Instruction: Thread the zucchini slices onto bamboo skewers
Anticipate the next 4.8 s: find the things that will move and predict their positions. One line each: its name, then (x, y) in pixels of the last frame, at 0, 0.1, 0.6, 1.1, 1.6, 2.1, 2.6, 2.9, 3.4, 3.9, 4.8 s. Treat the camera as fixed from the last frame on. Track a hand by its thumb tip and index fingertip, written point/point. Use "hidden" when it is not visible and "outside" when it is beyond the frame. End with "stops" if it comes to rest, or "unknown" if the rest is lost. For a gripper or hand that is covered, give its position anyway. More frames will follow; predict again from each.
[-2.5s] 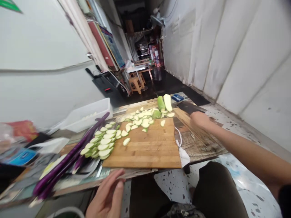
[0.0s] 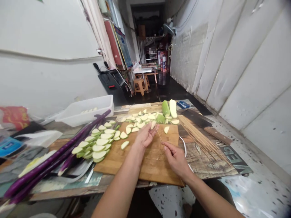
bamboo skewer: (166, 150) (166, 149) (166, 148) (166, 148) (166, 148) (166, 149) (166, 150) (165, 152) (165, 154) stops
left hand: (152, 123)/(153, 123) (152, 123)/(152, 123) (151, 123)/(151, 121) (150, 122)/(151, 121) (151, 122)/(150, 121) (151, 122)/(150, 122) (153, 123)/(151, 123) (153, 123)/(152, 124) (153, 123)/(152, 123) (154, 124)/(153, 123) (157, 126)/(158, 126)
right hand: (165, 147)/(160, 142) (165, 148)/(160, 142) (164, 147)/(160, 140) (164, 147)/(160, 140) (164, 147)/(160, 140) (164, 147)/(160, 140) (163, 147)/(160, 141) (162, 148)/(158, 143) (162, 147)/(157, 143) (162, 147)/(157, 144) (161, 140)/(157, 142)

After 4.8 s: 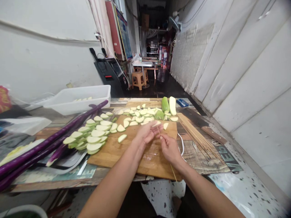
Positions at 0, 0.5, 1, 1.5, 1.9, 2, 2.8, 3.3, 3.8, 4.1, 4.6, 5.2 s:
bamboo skewer: (165, 151) (169, 148) (171, 145) (170, 143) (167, 144) (165, 145) stops
half-moon zucchini slice: (156, 124) (161, 127) (166, 126) (165, 127) (162, 130) (159, 131) (157, 134) stops
half-moon zucchini slice: hidden hidden hidden hidden (149, 114) (146, 114) (142, 112) (142, 112) (143, 112) (144, 113) (145, 113) (147, 115)
left hand: (157, 122)/(159, 122) (159, 123)/(160, 123) (154, 120)/(155, 118) (150, 121)/(151, 119) (152, 113)/(150, 111) (148, 112)/(147, 111) (139, 113)/(141, 111) (139, 112)/(140, 111) (140, 112)/(140, 111) (141, 112)/(140, 112) (142, 112)/(143, 111) (145, 114)/(145, 113)
right hand: (161, 136)/(156, 138) (163, 134)/(158, 138) (167, 131)/(161, 132) (167, 132)/(161, 135) (165, 134)/(160, 137) (162, 137)/(158, 139) (160, 138)/(158, 144) (160, 138)/(158, 144) (160, 138)/(159, 145) (160, 138)/(158, 144) (160, 138)/(160, 145) (159, 138)/(157, 144)

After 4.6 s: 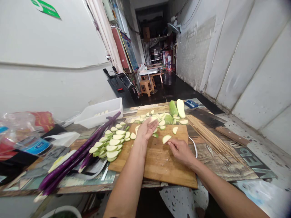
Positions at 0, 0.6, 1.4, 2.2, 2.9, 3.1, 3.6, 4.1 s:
bamboo skewer: (174, 150) (174, 151) (177, 147) (183, 145) (177, 147) (173, 149) stops
half-moon zucchini slice: (166, 139) (167, 139) (171, 133) (179, 130) (171, 135) (166, 138) stops
half-moon zucchini slice: (153, 119) (155, 121) (169, 128) (177, 124) (168, 128) (162, 133) stops
left hand: (151, 119)/(151, 118) (153, 120)/(153, 119) (166, 124)/(168, 125) (166, 123)/(160, 124) (155, 118)/(154, 119) (153, 117)/(151, 120) (149, 118)/(149, 118) (149, 118)/(148, 118)
right hand: (170, 143)/(171, 150) (169, 143)/(168, 149) (174, 137)/(171, 143) (180, 135)/(174, 136) (174, 140)/(170, 143) (170, 143)/(167, 147) stops

